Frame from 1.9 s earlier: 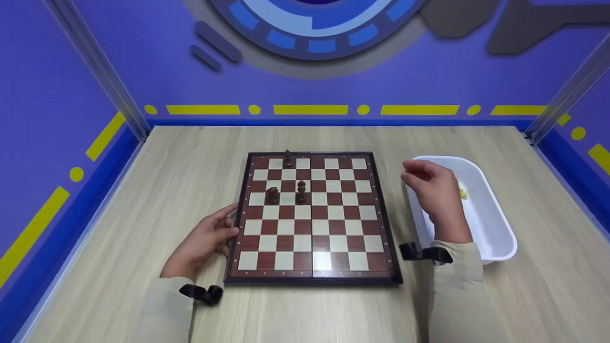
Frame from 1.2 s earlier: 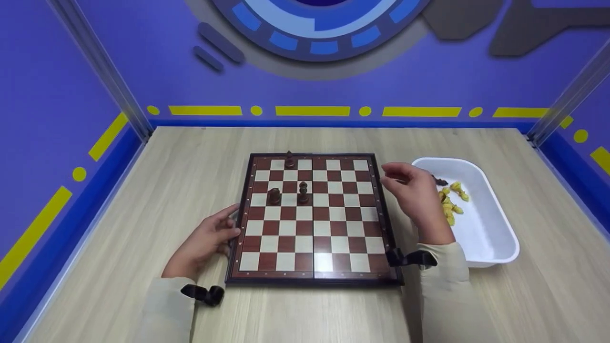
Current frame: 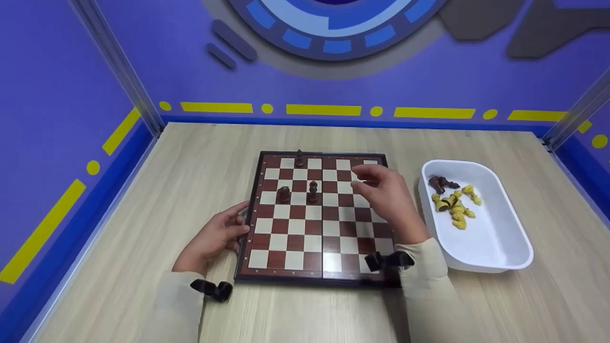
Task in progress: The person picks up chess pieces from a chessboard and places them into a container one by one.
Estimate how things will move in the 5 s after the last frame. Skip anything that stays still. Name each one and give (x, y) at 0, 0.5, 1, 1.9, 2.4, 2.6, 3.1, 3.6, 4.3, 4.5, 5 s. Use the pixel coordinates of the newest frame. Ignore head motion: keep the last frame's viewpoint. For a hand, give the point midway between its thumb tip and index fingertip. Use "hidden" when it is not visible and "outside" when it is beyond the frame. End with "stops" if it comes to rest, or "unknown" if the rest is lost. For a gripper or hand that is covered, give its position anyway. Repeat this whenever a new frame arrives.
tall dark brown chess piece: (313, 192) (313, 192) (313, 192) (313, 192) (314, 195) (314, 196) (315, 197) (316, 196) (323, 194) (327, 194) (336, 192)
right hand: (356, 180) (339, 185) (330, 186) (313, 191) (316, 194) (317, 196) (318, 195) (319, 194) (323, 191) (328, 190) (337, 187)

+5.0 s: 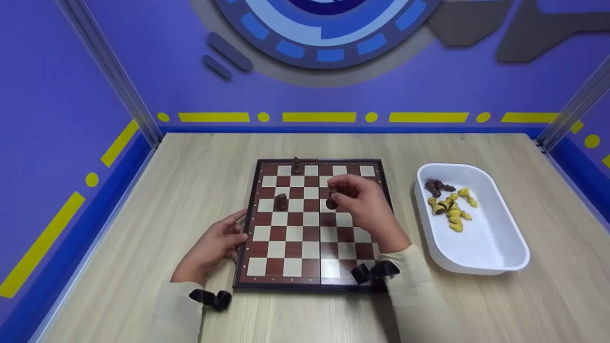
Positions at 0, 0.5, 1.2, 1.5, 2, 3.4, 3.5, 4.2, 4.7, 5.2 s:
tall dark brown chess piece: (332, 198) (334, 197) (340, 196) (343, 196) (353, 194) (389, 184) (392, 184) (406, 183) (415, 183) (425, 180)
right hand: (333, 193) (335, 192) (343, 190) (346, 190) (355, 187) (393, 176) (396, 176) (411, 173) (420, 172) (433, 169)

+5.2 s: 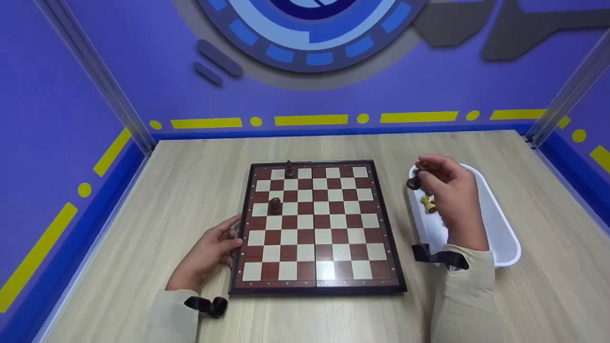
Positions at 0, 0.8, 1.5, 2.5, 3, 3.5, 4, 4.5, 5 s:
tall dark brown chess piece: (416, 179) (431, 179) (440, 182) hidden hidden hidden hidden hidden hidden
right hand: (423, 168) (437, 168) (446, 171) (451, 168) (441, 168) (422, 170) (400, 172) (369, 177) (353, 182)

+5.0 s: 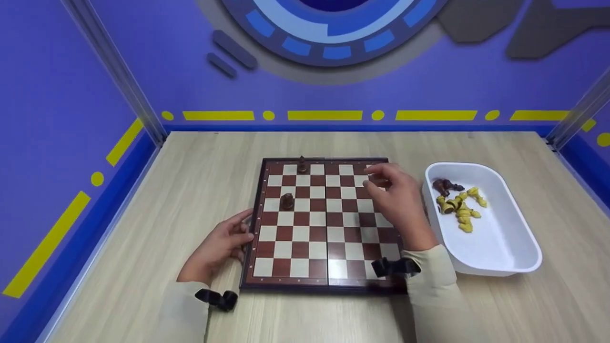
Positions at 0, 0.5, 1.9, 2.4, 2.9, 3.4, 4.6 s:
right hand: (369, 180) (346, 181) (306, 190) (297, 196) (290, 202) (291, 204) (295, 201)

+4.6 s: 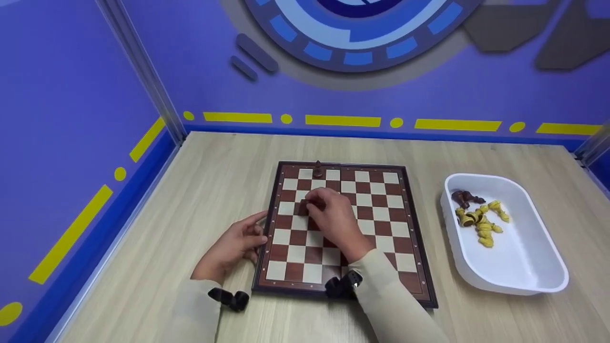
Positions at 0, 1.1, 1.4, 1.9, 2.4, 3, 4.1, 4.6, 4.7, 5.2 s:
dark brown chess knight: (306, 207) (318, 207) (322, 206) (331, 202) (340, 197) (355, 191) (384, 189) (394, 187) (396, 186) (408, 183)
right hand: (310, 205) (321, 205) (326, 203) (334, 199) (345, 193) (360, 188) (391, 184) (403, 183) (405, 182) (416, 179)

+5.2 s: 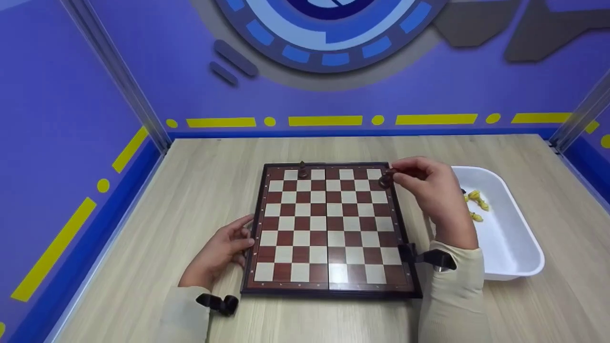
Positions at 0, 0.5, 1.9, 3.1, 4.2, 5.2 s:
dark brown chess knight: (387, 178) (399, 177) (436, 176) hidden hidden hidden
right hand: (395, 174) (408, 172) (444, 172) (446, 174) (394, 169) (348, 166)

